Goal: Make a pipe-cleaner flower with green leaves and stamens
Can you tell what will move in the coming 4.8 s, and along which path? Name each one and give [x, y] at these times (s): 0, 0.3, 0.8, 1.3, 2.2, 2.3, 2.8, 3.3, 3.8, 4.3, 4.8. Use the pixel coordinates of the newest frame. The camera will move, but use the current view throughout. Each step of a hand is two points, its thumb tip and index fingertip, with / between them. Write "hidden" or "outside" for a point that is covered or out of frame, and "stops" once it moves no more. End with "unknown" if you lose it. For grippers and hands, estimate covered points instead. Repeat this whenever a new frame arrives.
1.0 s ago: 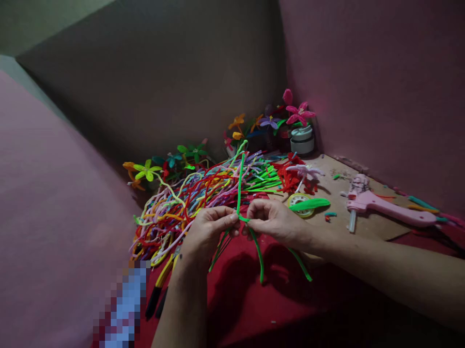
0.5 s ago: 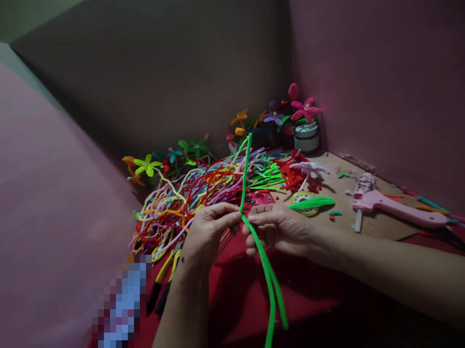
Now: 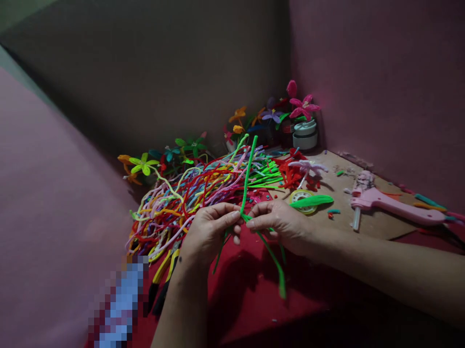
green pipe-cleaner leaf: [247, 219] [246, 217] [245, 216] [245, 217] [246, 217] [246, 217] [233, 211] [242, 218] [244, 215] [248, 218] [259, 229]
left hand: [242, 215]/[245, 213] [243, 215]/[244, 216] [248, 218]/[245, 225] [245, 217]/[241, 219] [246, 217]/[245, 218] [247, 218]/[244, 219] [229, 208]/[227, 209] [233, 210]/[230, 210] [238, 210]/[234, 212] [242, 213]/[242, 216] [242, 211]/[241, 213]
right hand: [248, 228]/[252, 223] [247, 221]/[249, 220] [251, 218]/[250, 220] [249, 218]/[253, 225] [249, 219]/[253, 227] [248, 221]/[252, 227] [249, 232]/[248, 244] [271, 255]/[271, 269] [258, 219]/[251, 218] [244, 203]/[235, 203] [248, 209]/[247, 214]

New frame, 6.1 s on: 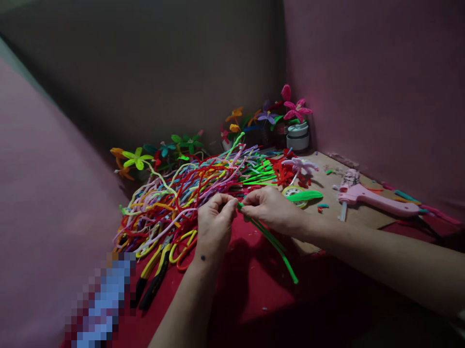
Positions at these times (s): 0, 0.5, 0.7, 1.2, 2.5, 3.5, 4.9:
green pipe-cleaner leaf: [257, 224] [255, 222] [252, 218] [253, 213] [255, 220] [247, 221] [244, 216]
left hand: [238, 200]/[236, 204] [238, 199]/[234, 205] [237, 196]/[232, 207] [236, 201]/[235, 202] [233, 199]/[231, 205] [227, 195]/[221, 205] [241, 201]/[233, 211]
right hand: [244, 210]/[246, 220] [241, 214]/[248, 223] [239, 216]/[242, 226] [242, 212]/[247, 223] [241, 220]/[243, 226] [243, 223]/[245, 231] [243, 224]/[247, 235]

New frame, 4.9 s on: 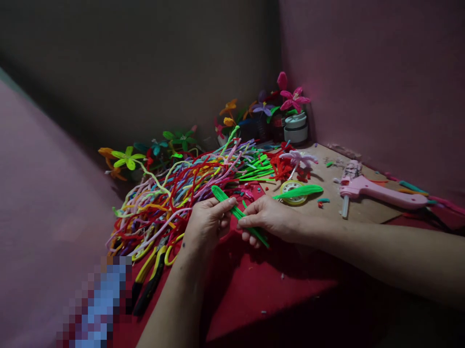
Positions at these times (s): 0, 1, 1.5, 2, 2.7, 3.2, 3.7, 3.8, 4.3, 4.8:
green pipe-cleaner leaf: [240, 216] [250, 226] [247, 228] [249, 205] [251, 202] stops
left hand: [236, 200]/[227, 211] [236, 195]/[230, 205] [231, 198]/[227, 208] [225, 188]/[226, 193] [260, 205]/[260, 216] [262, 207]/[264, 211] [259, 210]/[265, 212] [260, 211]/[266, 210] [255, 208]/[261, 214] [256, 208]/[261, 212]
right hand: [239, 224]/[243, 236] [239, 220]/[240, 226] [238, 228]/[239, 231] [241, 201]/[240, 203] [245, 195]/[247, 196] [245, 192]/[249, 195] [247, 195]/[247, 196] [247, 196]/[249, 195] [244, 197]/[250, 196] [245, 198]/[246, 197]

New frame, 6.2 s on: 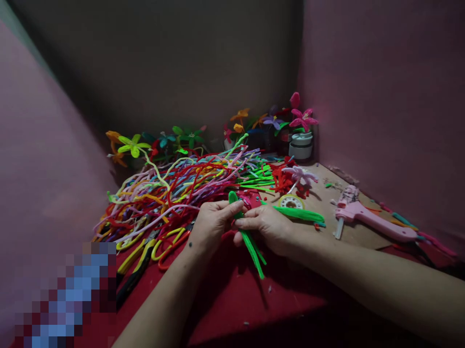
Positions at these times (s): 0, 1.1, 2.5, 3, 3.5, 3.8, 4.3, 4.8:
green pipe-cleaner leaf: [246, 233] [236, 219] [232, 220] [235, 217] [237, 212] [237, 212] [233, 211] [231, 210]
left hand: [245, 206]/[247, 212] [227, 196]/[221, 203] [215, 193]/[210, 196] [216, 192]/[210, 198] [243, 208]/[237, 218] [243, 211]/[238, 219] [241, 204]/[235, 216] [239, 204]/[234, 214]
right hand: [236, 224]/[237, 232] [237, 230]/[241, 239] [235, 229]/[244, 242] [238, 226]/[244, 238] [235, 222]/[244, 235] [235, 223]/[245, 237] [234, 221]/[240, 233] [237, 222]/[242, 233]

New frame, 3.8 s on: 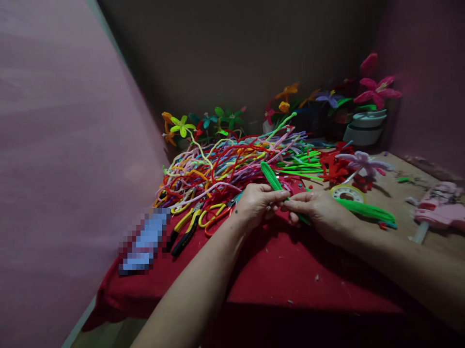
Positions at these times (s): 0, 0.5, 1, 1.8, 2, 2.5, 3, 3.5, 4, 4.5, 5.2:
left hand: [291, 192]/[283, 200] [289, 185]/[280, 197] [285, 185]/[278, 195] [276, 179]/[279, 177] [288, 193]/[296, 194] [255, 168]/[253, 165] [261, 174]/[258, 178] [264, 175]/[257, 181] [272, 181]/[265, 185] [270, 178]/[263, 185] [264, 172]/[261, 166]
right hand: [280, 204]/[290, 219] [280, 202]/[284, 215] [282, 203]/[287, 214] [286, 203]/[287, 210] [290, 209]/[293, 219] [289, 208]/[292, 215] stops

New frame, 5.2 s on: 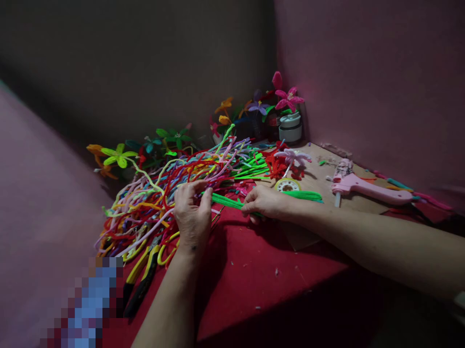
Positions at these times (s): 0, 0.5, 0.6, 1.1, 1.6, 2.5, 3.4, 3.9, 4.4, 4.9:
green pipe-cleaner leaf: [231, 203] [229, 203] [229, 203] [230, 205] [242, 210] [240, 208] [242, 208] [242, 207] [239, 205] [226, 188]
left hand: [211, 190]/[208, 184] [198, 188]/[198, 185] [200, 190]/[201, 185] [218, 194]/[221, 191] [243, 214]/[243, 223] [235, 216]/[239, 223] [243, 216]/[244, 226] [242, 213]/[247, 218] [240, 213]/[241, 223] [227, 198]/[228, 208]
right hand: [244, 212]/[248, 219] [243, 212]/[247, 219] [243, 212]/[248, 219] [244, 214]/[248, 221] [249, 217]/[254, 223] [247, 214]/[254, 222] [247, 214]/[253, 221] [245, 209]/[251, 215] [242, 209]/[248, 215] [239, 185]/[241, 192]

